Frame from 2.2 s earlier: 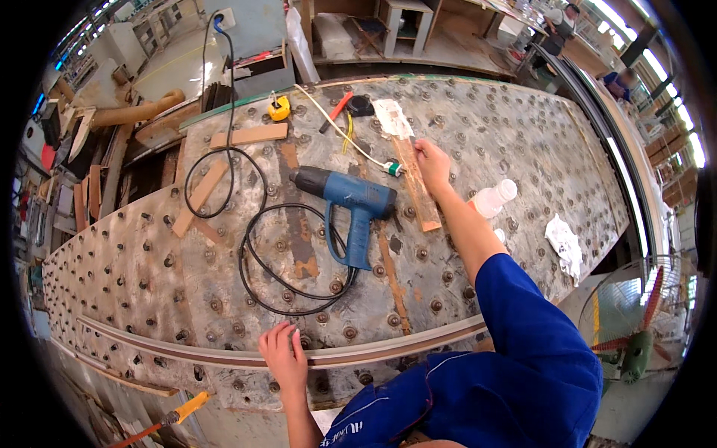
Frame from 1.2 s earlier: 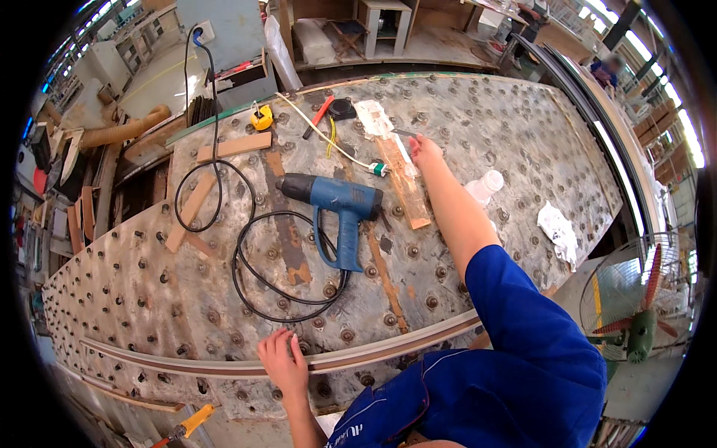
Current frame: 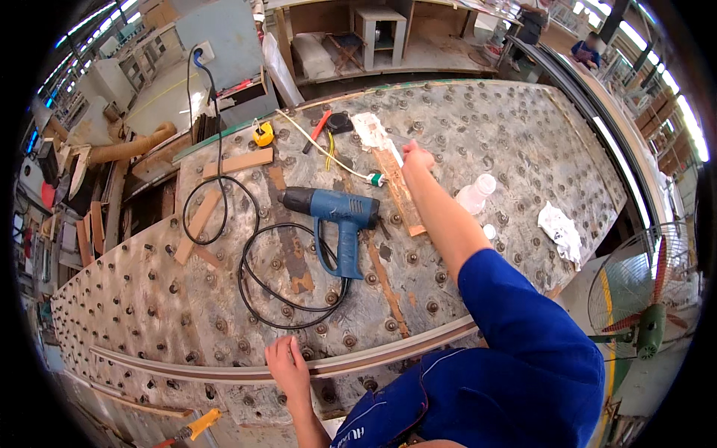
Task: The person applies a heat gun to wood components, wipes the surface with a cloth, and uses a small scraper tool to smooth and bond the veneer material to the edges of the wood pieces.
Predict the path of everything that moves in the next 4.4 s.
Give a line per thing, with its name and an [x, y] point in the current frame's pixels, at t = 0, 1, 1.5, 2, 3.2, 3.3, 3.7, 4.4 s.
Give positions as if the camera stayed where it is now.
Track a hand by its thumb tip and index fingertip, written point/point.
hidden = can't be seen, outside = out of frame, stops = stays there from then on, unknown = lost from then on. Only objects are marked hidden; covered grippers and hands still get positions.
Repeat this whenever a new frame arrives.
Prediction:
long beige wooden molding: [286, 373] [286, 373] [286, 373] [286, 373] [383, 363] [383, 364] [385, 364] hidden
thin metal scraper blade: hidden [536, 303] [565, 310] [551, 331] [526, 302] stops
left hand: [295, 343]/[293, 341] [511, 305]/[508, 305] [545, 306]/[544, 304] [501, 290]/[496, 300] [507, 310]/[512, 283] stops
right hand: [410, 142]/[411, 146] [551, 307]/[551, 312] [581, 315]/[578, 319] [552, 327]/[557, 316] [527, 310]/[532, 302] stops

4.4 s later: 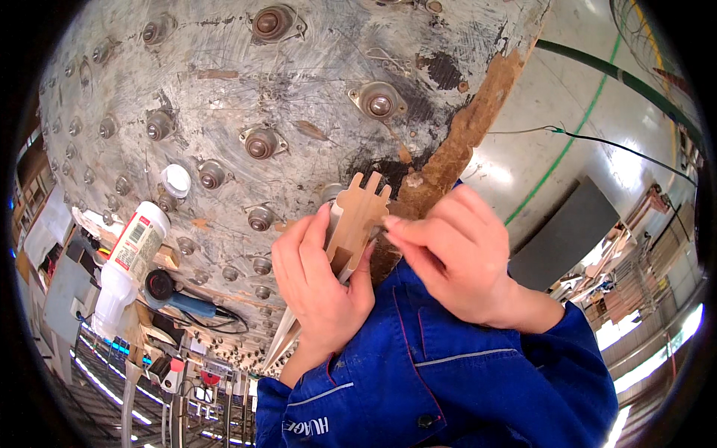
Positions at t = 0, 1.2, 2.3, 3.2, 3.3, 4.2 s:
long beige wooden molding: hidden [351, 239] [348, 234] [351, 231] [351, 230] [299, 208]
thin metal scraper blade: [382, 227] [394, 205] [390, 204] [385, 212] [358, 253] [454, 213]
right hand: [404, 239]/[403, 229] [412, 228]/[410, 215] [409, 220]/[411, 205] [397, 225]/[401, 217] [378, 252]/[382, 249] [454, 221]/[465, 207]

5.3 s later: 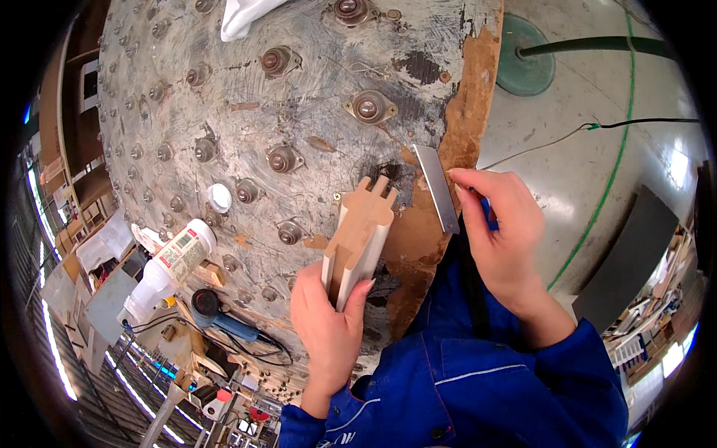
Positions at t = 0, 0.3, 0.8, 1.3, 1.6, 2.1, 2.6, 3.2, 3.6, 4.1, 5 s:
long beige wooden molding: [354, 249] [374, 266] [396, 255] [395, 259] [394, 258] [401, 260] [413, 267] [416, 282] [420, 279] [403, 273] outside
left hand: [370, 282]/[329, 267] [373, 299]/[343, 279] [379, 287]/[354, 267] [379, 287]/[356, 265] [380, 288]/[356, 265] [386, 289]/[356, 266] [396, 298]/[359, 267] [391, 302]/[348, 270] [395, 295]/[342, 264] [387, 288]/[339, 260] [297, 275]/[279, 273]
right hand: [460, 199]/[462, 182] [416, 258]/[415, 192] [391, 259]/[412, 178] [393, 251]/[414, 181] [392, 251]/[414, 180] [395, 252]/[421, 178] [393, 248]/[425, 177] [405, 244]/[383, 199] [411, 229]/[373, 202] [409, 233]/[372, 194] [417, 204]/[397, 151]

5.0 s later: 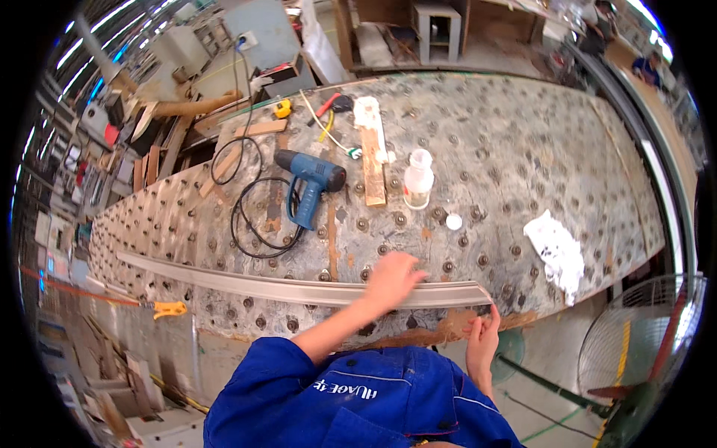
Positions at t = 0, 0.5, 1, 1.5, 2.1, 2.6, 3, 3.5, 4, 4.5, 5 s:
blue heat gun: [311, 176] [315, 176] [314, 192] [410, 269] [528, 352] [530, 357] [545, 364] [549, 386] [547, 388] [549, 393] [546, 397]
left hand: [421, 276]/[413, 262] [328, 211]/[310, 200] [311, 232]/[302, 216] [351, 314]/[352, 279] [454, 367]/[479, 342] [453, 368]/[481, 345] [465, 377]/[497, 354] [465, 389]/[501, 366] [462, 385]/[502, 367] [464, 388]/[505, 369] [463, 391]/[510, 374]
right hand: [478, 320]/[492, 305] [471, 320]/[477, 306] [465, 334]/[465, 324] [440, 332]/[441, 320] [474, 347]/[481, 331] [478, 351]/[491, 340] [496, 359]/[505, 350] [493, 375]/[507, 368] [486, 378]/[505, 368] [487, 383]/[506, 374] [485, 384]/[501, 373]

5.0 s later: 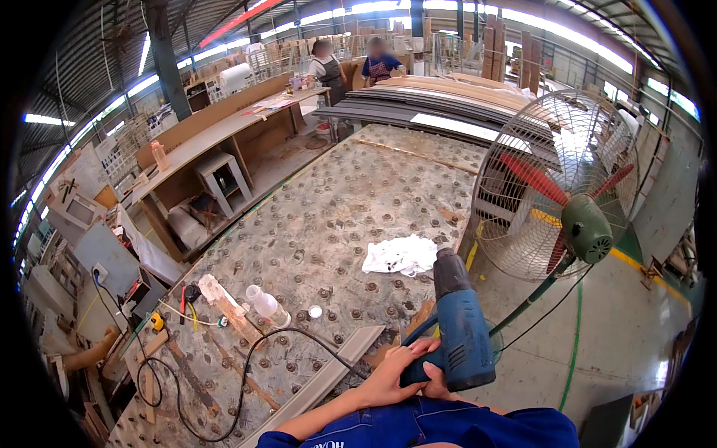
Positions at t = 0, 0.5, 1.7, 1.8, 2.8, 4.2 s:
blue heat gun: [460, 326] [463, 300] [434, 349] [434, 347] [305, 343] [322, 350]
left hand: [422, 385]/[432, 345] [431, 371]/[436, 341] [306, 287]/[320, 287] [307, 287]/[321, 287] [316, 380]/[301, 364] [315, 378]/[311, 371]
right hand: [424, 367]/[427, 351] [450, 349]/[442, 331] [449, 376]/[442, 378] [449, 376]/[441, 378] [322, 398]/[313, 379] [425, 358]/[417, 358]

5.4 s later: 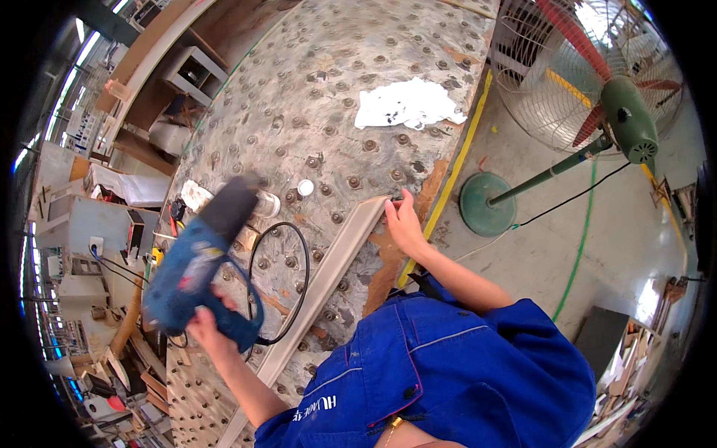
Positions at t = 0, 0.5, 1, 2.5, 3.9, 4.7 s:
blue heat gun: [202, 260] [179, 286] [196, 282] [196, 279] [191, 274] [190, 276]
left hand: [202, 307]/[203, 287] [188, 316]/[192, 292] [203, 308]/[209, 290] [202, 303]/[208, 284] [201, 292]/[204, 270] [201, 289]/[207, 270]
right hand: [388, 204]/[401, 192] [389, 195]/[404, 178] [391, 196]/[394, 178] [391, 189]/[402, 187] stops

